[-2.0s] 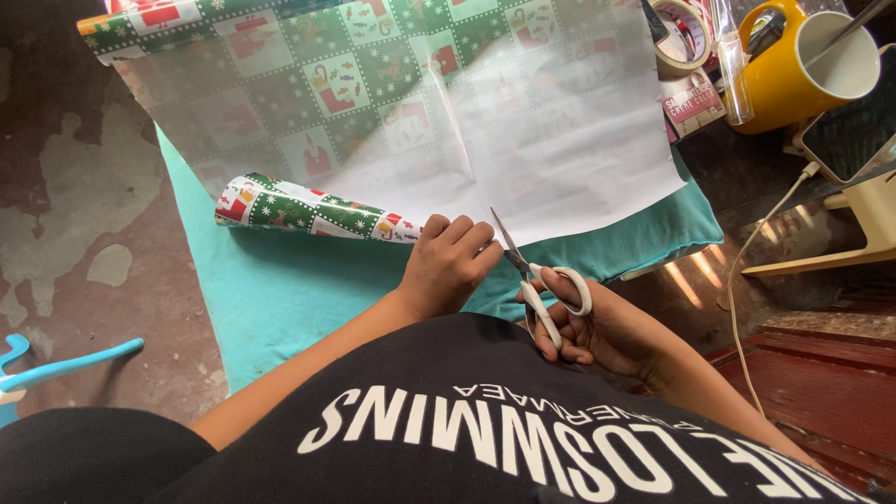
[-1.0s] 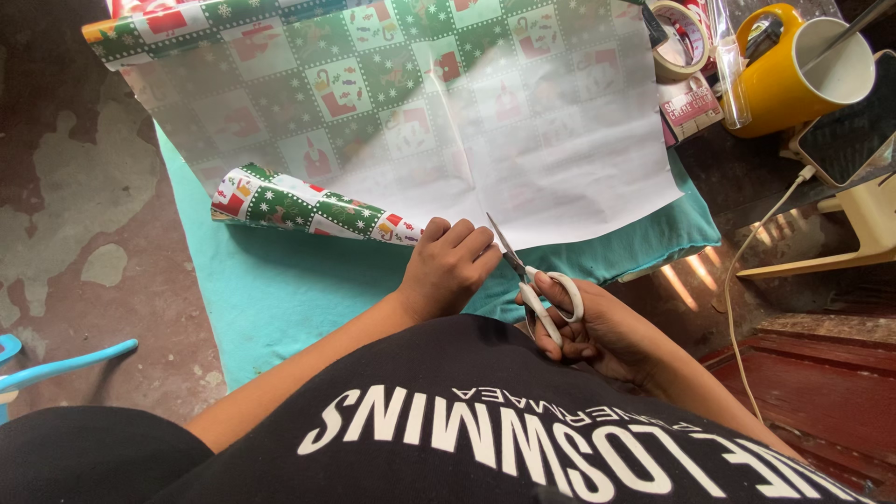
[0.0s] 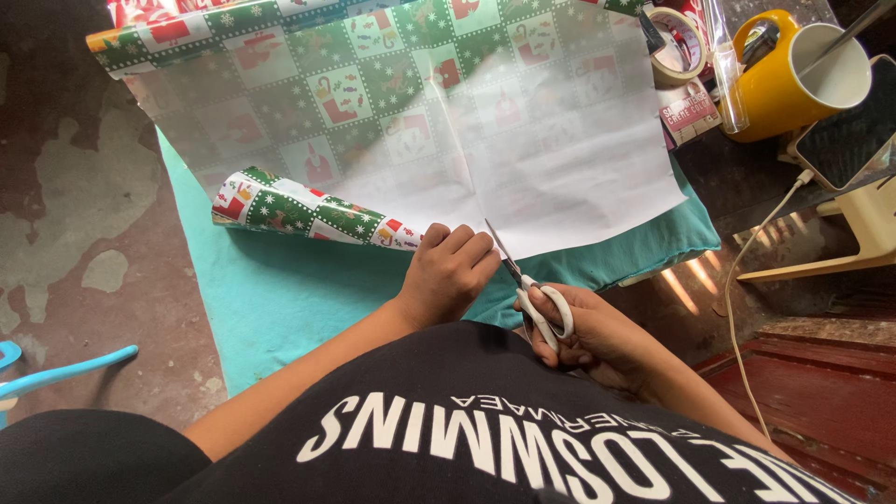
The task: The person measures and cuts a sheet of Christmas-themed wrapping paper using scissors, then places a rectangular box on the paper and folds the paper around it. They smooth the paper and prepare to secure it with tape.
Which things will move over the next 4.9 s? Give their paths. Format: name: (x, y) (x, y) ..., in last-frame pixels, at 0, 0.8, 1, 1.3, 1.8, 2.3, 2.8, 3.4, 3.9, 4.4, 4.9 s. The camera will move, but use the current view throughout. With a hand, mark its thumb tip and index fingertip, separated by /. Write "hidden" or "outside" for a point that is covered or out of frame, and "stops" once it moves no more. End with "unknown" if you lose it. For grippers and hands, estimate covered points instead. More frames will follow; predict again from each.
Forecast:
white-handled scissors: (526, 286) (522, 282) (521, 281) (519, 276) (517, 275) (516, 271) (513, 271) (510, 264) (512, 259) (509, 245) (510, 243)
left hand: (485, 263)/(484, 265) (487, 262)/(488, 259) (487, 260)/(488, 259) (488, 259)/(489, 257) (485, 258)/(488, 256) (488, 260)/(489, 257) (487, 260)/(487, 259) (488, 260)/(492, 256) (486, 261)/(494, 250) (488, 261)/(494, 250) (486, 261)/(491, 261)
right hand: (534, 281)/(522, 318) (528, 282)/(517, 310) (527, 281)/(515, 310) (524, 275)/(512, 304) (519, 280)/(514, 304) (517, 270)/(518, 302) (513, 273)/(511, 298) (510, 265)/(501, 287) (508, 260)/(504, 284) (505, 251)/(503, 272) (507, 245)/(506, 273)

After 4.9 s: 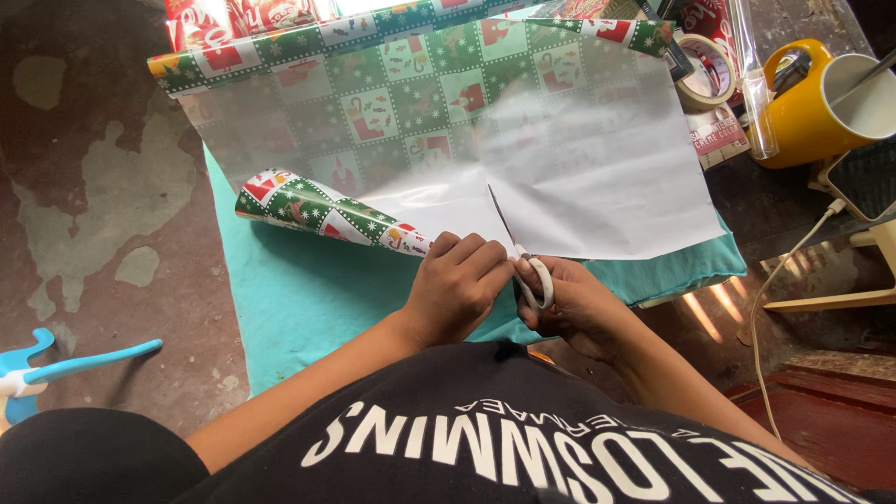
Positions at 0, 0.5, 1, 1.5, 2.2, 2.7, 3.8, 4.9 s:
white-handled scissors: (521, 255) (519, 253) (519, 258) (514, 254) (511, 251) (510, 247) (504, 230) (501, 215)
green Christmas wrapping paper roll: (409, 109) (391, 85) (388, 85) (394, 89) (400, 91) stops
left hand: (497, 272)/(501, 272) (498, 286)/(503, 282) (505, 288)/(505, 288) (504, 291)/(504, 286) (507, 295)/(505, 290) (511, 298)/(508, 294) stops
right hand: (518, 257)/(516, 285) (523, 252)/(513, 280) (522, 261)/(513, 287) (517, 255)/(509, 282) (513, 254)/(512, 282) (513, 252)/(511, 275) (506, 236)/(507, 260) (500, 220)/(502, 242)

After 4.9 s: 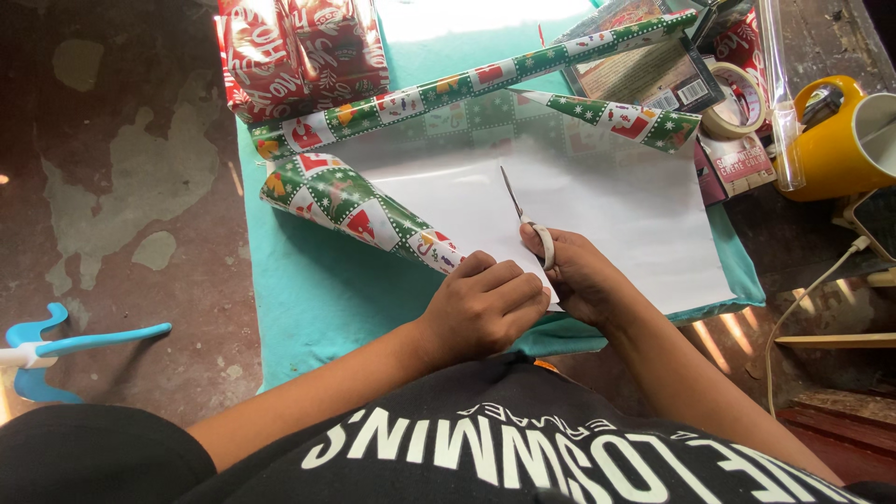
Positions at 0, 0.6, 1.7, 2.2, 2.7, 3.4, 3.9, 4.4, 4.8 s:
white-handled scissors: (526, 221) (522, 209) (523, 191) (524, 184) (522, 178) (522, 176) (522, 169) (525, 190) (528, 196)
green Christmas wrapping paper roll: (448, 92) (448, 95) (451, 95) (448, 92) (445, 92) (452, 98) (452, 106) (465, 106) (468, 90)
left hand: (538, 300)/(536, 297) (527, 292)/(537, 286) (532, 286)/(541, 283) (533, 295)/(544, 286) (538, 296)/(549, 285) (541, 300)/(555, 283) (548, 304)/(557, 290) (489, 102)/(483, 96) (478, 106)/(479, 85)
right hand: (525, 225)/(525, 248) (520, 208)/(519, 235) (521, 186)/(529, 217) (522, 179)/(534, 206) (520, 173)/(525, 200) (521, 174)/(522, 202) (524, 171)/(522, 190) (520, 191)/(517, 195) (520, 198)/(513, 205)

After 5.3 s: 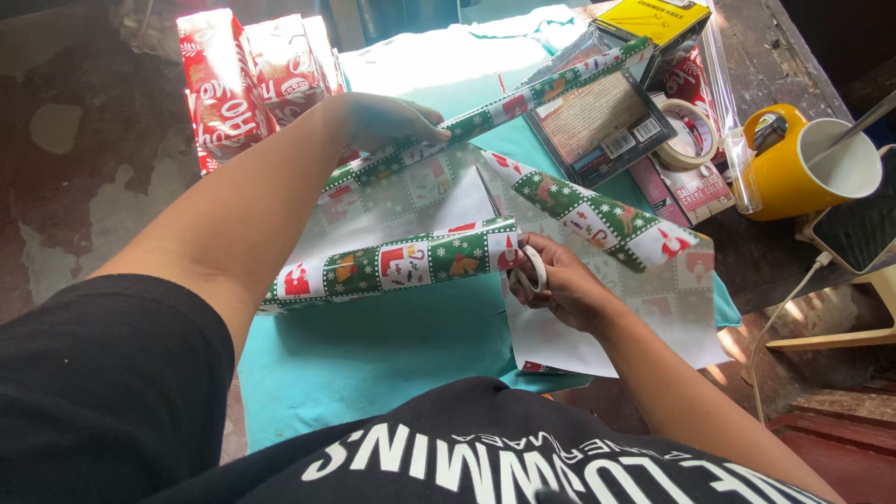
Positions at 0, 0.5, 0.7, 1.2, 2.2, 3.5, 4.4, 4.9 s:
green Christmas wrapping paper roll: (427, 146) (435, 147) (431, 150) (436, 158) (443, 163) (441, 169) stops
left hand: (444, 136)/(446, 135) (442, 154)/(446, 146) (439, 157)/(442, 151) (445, 187)/(453, 172) (452, 175)/(460, 165) (451, 194)/(461, 180) (444, 179)/(442, 174) (444, 186)/(443, 181)
right hand: (518, 253)/(501, 252) (530, 252)/(511, 258) (529, 252)/(507, 262) (520, 257)/(503, 261) (534, 263)/(514, 263) (525, 273)/(511, 267) stops

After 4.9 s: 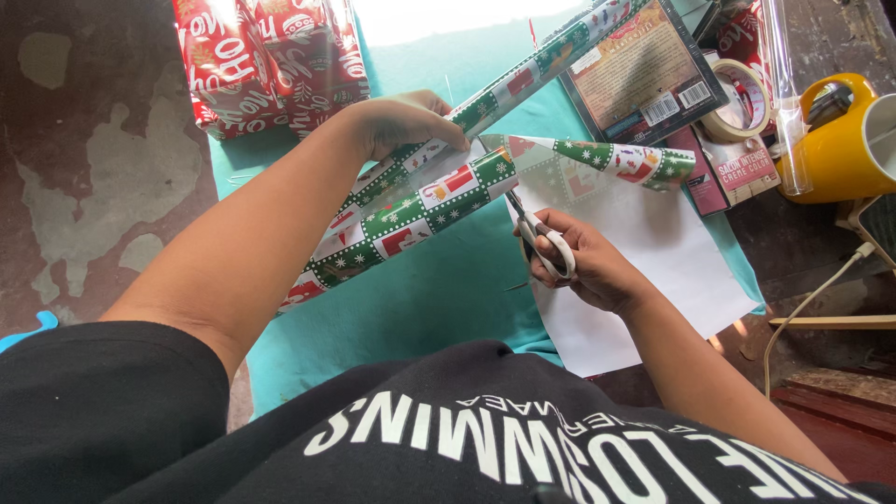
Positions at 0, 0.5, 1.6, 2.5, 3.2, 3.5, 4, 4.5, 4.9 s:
white-handled scissors: (535, 227) (535, 227) (533, 227) (572, 186) (597, 209) (617, 213) (764, 148) (672, 204) (653, 248)
green Christmas wrapping paper roll: (454, 129) (452, 130) (449, 126) (440, 138) (433, 155) (398, 163) (337, 152) (419, 52) (397, 70)
left hand: (461, 148)/(459, 142) (459, 147)/(457, 140) (453, 147)/(452, 140) (432, 165)/(434, 162) (426, 188)/(426, 178) (401, 190)/(398, 177) (342, 72)/(344, 70) outside outside
right hand: (540, 239)/(520, 236) (540, 239)/(519, 235) (533, 240)/(516, 236) (552, 195)/(569, 142) (546, 188)/(552, 161) (558, 185)/(564, 160) (628, 156)/(657, 110) (600, 216)/(611, 191) (588, 195)/(580, 163)

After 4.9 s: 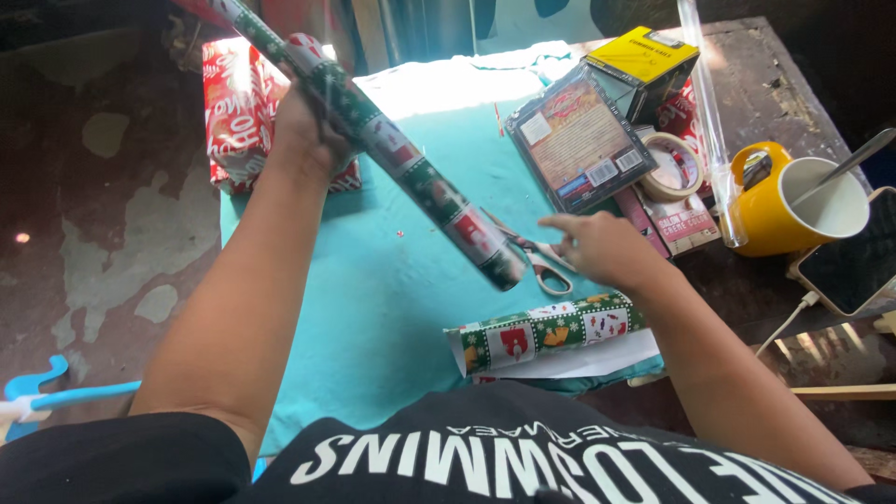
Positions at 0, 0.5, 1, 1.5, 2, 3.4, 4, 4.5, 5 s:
green Christmas wrapping paper roll: (378, 137) (456, 172) (463, 186) (499, 187) (481, 174) (495, 175) (483, 169) (506, 171) (531, 151)
left hand: (310, 47)/(328, 60) (418, 104)/(404, 97) (422, 97)/(422, 89) (436, 113)/(430, 101) (457, 100)/(433, 79) (444, 128)/(451, 98) (405, 92)/(472, 114) (490, 89)/(514, 102) (547, 94)/(529, 101)
right hand: (548, 248)/(542, 220) (526, 202)/(493, 197) (494, 219)/(483, 184) (530, 209)/(505, 169) (496, 226)/(507, 178) (548, 227)/(522, 167) (519, 242)/(511, 183) (519, 221)/(519, 177) (526, 256)/(583, 152)

